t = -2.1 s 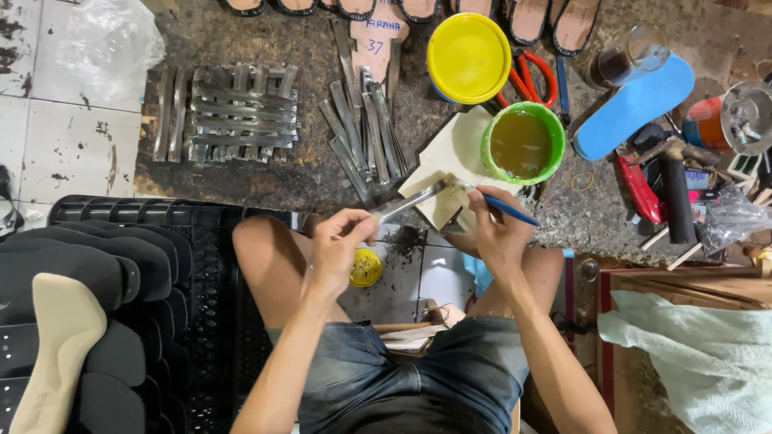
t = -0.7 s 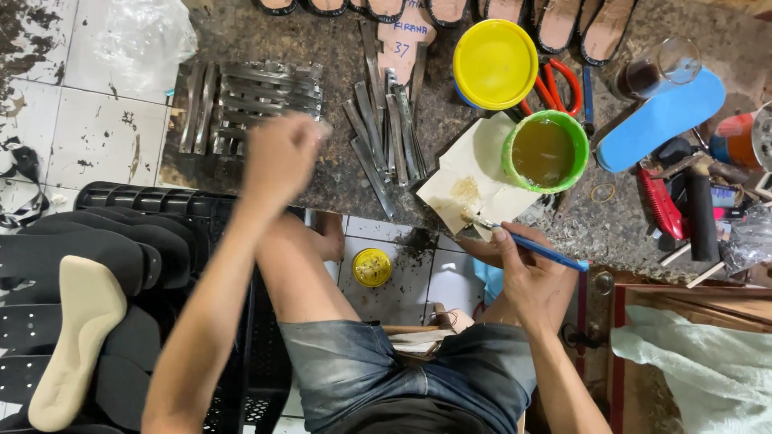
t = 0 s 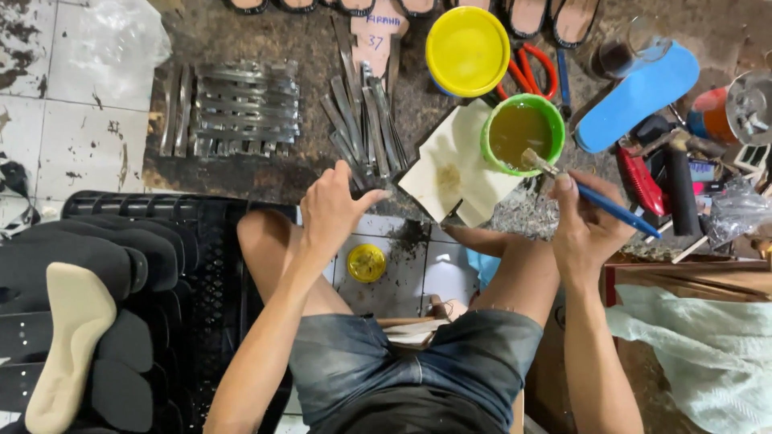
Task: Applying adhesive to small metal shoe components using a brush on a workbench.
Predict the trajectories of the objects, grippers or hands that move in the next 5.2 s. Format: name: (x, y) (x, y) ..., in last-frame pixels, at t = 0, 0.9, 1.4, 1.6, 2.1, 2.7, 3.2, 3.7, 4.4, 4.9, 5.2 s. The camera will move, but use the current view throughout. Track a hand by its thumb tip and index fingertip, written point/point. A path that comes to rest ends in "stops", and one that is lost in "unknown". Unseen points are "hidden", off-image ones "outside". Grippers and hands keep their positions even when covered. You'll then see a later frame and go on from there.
blue-handled glue brush: (592, 197) (597, 190) (492, 194) (471, 209) (482, 203) (439, 228) (486, 197) (495, 208) (497, 222) (489, 228) (502, 231)
curved metal shank strip: (350, 165) (420, 199) (419, 211) (417, 203) (418, 204) (417, 191) (413, 192) (397, 203) (263, 99) (201, 108) (204, 109)
left hand: (384, 196)/(351, 183) (414, 229)/(409, 219) (399, 231)/(394, 221) (392, 226)/(382, 213) (401, 234)/(387, 220) (379, 205)/(386, 213) (384, 210)/(383, 213) (351, 217)/(351, 219) (212, 122)/(209, 120) (191, 146)/(193, 152) (206, 158)/(204, 163)
right hand: (562, 172)/(568, 170) (573, 173)/(575, 175) (470, 186)/(472, 187) (444, 206)/(446, 203) (455, 198)/(453, 198) (424, 220)/(419, 216) (466, 187)/(467, 185) (470, 192)/(473, 192) (471, 207)/(475, 203) (466, 214)/(470, 210) (473, 215)/(479, 212)

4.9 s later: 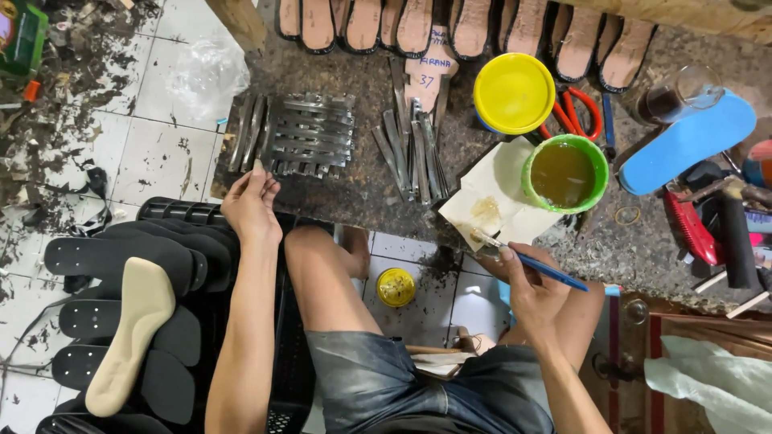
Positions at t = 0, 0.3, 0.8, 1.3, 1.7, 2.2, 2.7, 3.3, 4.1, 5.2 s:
blue-handled glue brush: (528, 262) (541, 265) (639, 258) (613, 226) (542, 247) (489, 263) (539, 227) (489, 250) (529, 248) (626, 226)
curved metal shank strip: hidden hidden (401, 161) (454, 219) (465, 236) (462, 229) (458, 224) (461, 220) (327, 157) (289, 134)
left hand: (259, 166)/(259, 171) (271, 177)/(268, 181) (438, 200)/(420, 193) (443, 244)/(443, 244) (436, 255)/(437, 248) (417, 239)/(427, 236) (431, 242)/(431, 240) (426, 238)/(428, 245) (307, 194)/(306, 192) (413, 183)/(406, 186)
right hand: (505, 246)/(510, 243) (513, 248)/(519, 245) (610, 235)/(620, 232) (586, 211)/(594, 209) (516, 236)/(522, 233) (473, 257)/(472, 252) (519, 216)/(521, 214) (467, 245)/(467, 240) (504, 232)/(509, 227) (598, 207)/(609, 205)

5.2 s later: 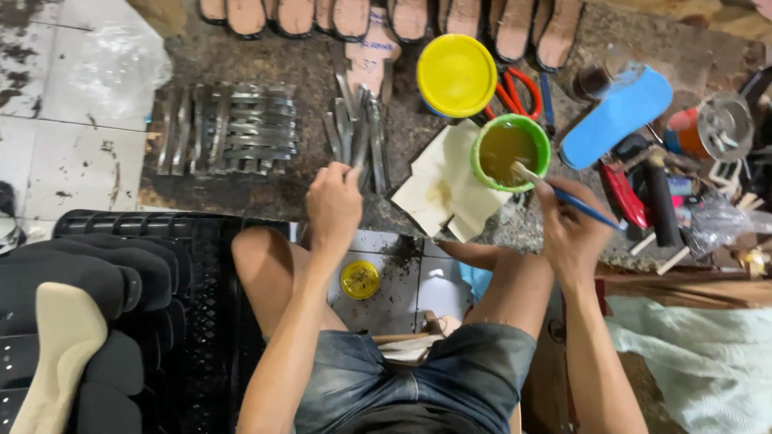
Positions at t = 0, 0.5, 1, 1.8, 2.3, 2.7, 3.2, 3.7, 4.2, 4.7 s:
blue-handled glue brush: (567, 198) (584, 212) (474, 211) (474, 211) (473, 210) (424, 247) (449, 228) (472, 216) (457, 243) (461, 249)
curved metal shank strip: (358, 151) (384, 185) (406, 222) (410, 214) (395, 209) (398, 205) (403, 203) (394, 211) (314, 168) (227, 130)
left hand: (363, 171)/(356, 175) (369, 218)/(371, 218) (386, 237)/(380, 229) (388, 236)/(389, 230) (368, 227)/(369, 230) (352, 216)/(367, 227) (384, 233)/(380, 231) (358, 237)/(357, 234) (292, 202)/(290, 199) (222, 169)/(221, 175)
right hand: (541, 182)/(551, 179) (566, 195)/(565, 198) (455, 205)/(459, 200) (458, 202)/(460, 202) (446, 202)/(451, 197) (409, 238)/(405, 236) (433, 216)/(427, 215) (455, 205)/(459, 195) (437, 230)/(441, 226) (441, 237)/(444, 234)

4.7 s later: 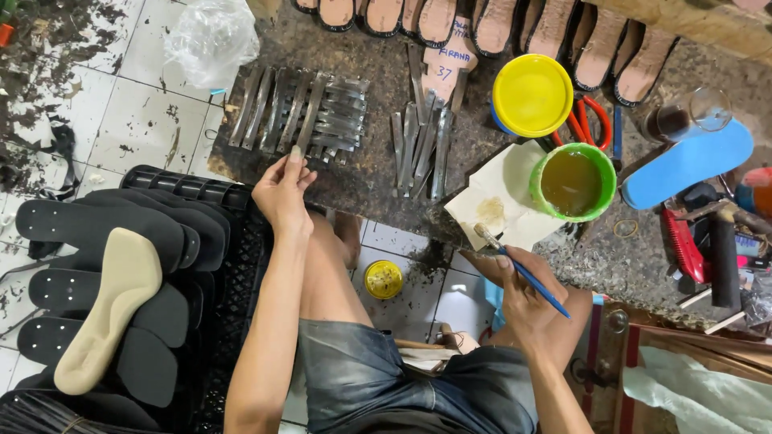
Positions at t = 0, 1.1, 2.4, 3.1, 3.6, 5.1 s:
blue-handled glue brush: (522, 270) (642, 243) (525, 243) (484, 263) (536, 232) (615, 260)
curved metal shank strip: hidden (424, 197) (467, 232) (467, 217) (452, 226) (327, 119)
left hand: (298, 152)/(295, 157) (417, 220)/(416, 216) (443, 258)/(439, 242) (420, 220)/(434, 236) (426, 239)/(426, 237) (398, 199)/(390, 185)
right hand: (502, 254)/(507, 251) (618, 221)/(625, 221) (501, 231)/(503, 231) (462, 254)/(462, 250) (519, 218)/(521, 214) (592, 232)/(599, 232)

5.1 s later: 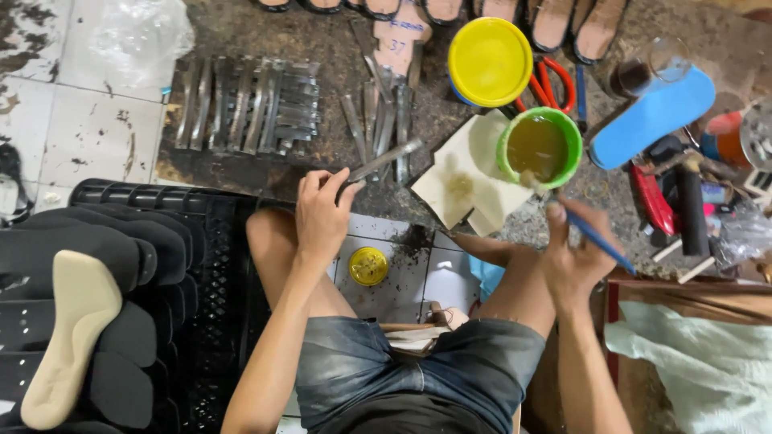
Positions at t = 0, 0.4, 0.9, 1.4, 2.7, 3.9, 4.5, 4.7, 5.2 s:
blue-handled glue brush: (578, 224) (586, 193) (583, 232) (497, 219) (451, 242) (515, 224) (519, 237) (556, 232) (585, 183)
curved metal shank strip: (382, 160) (388, 161) (442, 204) (430, 216) (433, 196) (314, 144) (297, 109) stops
left hand: (358, 185)/(348, 171) (362, 187)/(357, 179) (414, 226)/(413, 231) (405, 231)/(400, 218) (384, 205)/(402, 219) (289, 174)/(288, 173) (287, 155)/(285, 158) (369, 170)/(356, 167) (413, 166)/(394, 162)
right hand: (553, 198)/(560, 197) (565, 178)/(572, 172) (562, 211)/(562, 212) (479, 209)/(481, 207) (429, 234)/(429, 231) (489, 207)/(496, 203) (490, 219)/(493, 215) (527, 208)/(530, 206) (562, 167)/(569, 163)

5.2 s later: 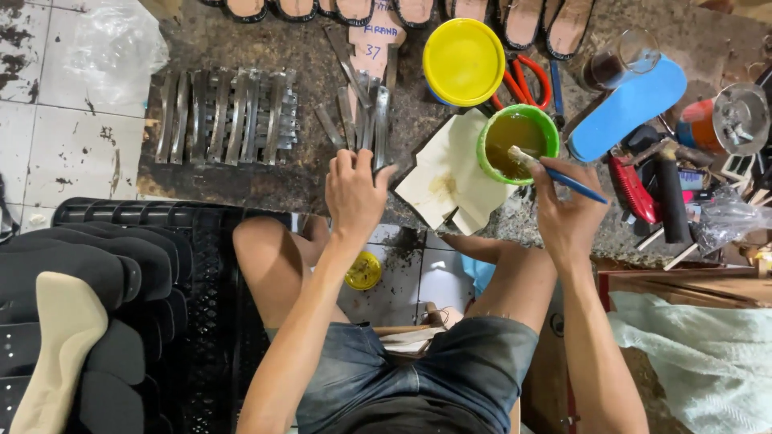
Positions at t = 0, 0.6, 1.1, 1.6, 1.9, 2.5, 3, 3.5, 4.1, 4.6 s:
blue-handled glue brush: (557, 177) (563, 222) (485, 223) (454, 243) (495, 203) (438, 250) (502, 211) (498, 219) (484, 231) (481, 236)
curved metal shank strip: (365, 139) (419, 199) (423, 217) (425, 214) (424, 211) (422, 202) (413, 207) (397, 206) (233, 111) (233, 87)
curved metal shank strip: (381, 127) (369, 144) stops
left hand: (393, 168)/(374, 165) (401, 213)/(397, 214) (396, 238)/(390, 226) (382, 232)/(390, 228) (394, 238)/(395, 233) (372, 215)/(389, 224) (372, 226)/(373, 226) (352, 226)/(352, 224) (180, 107)/(182, 106) (181, 67)/(177, 103)
right hand: (535, 162)/(541, 158) (536, 201)/(538, 205) (456, 215)/(457, 216) (435, 239)/(431, 239) (477, 192)/(478, 193) (416, 245)/(414, 240) (482, 198)/(485, 193) (479, 202)/(483, 197) (462, 223)/(467, 213) (458, 226)/(462, 218)

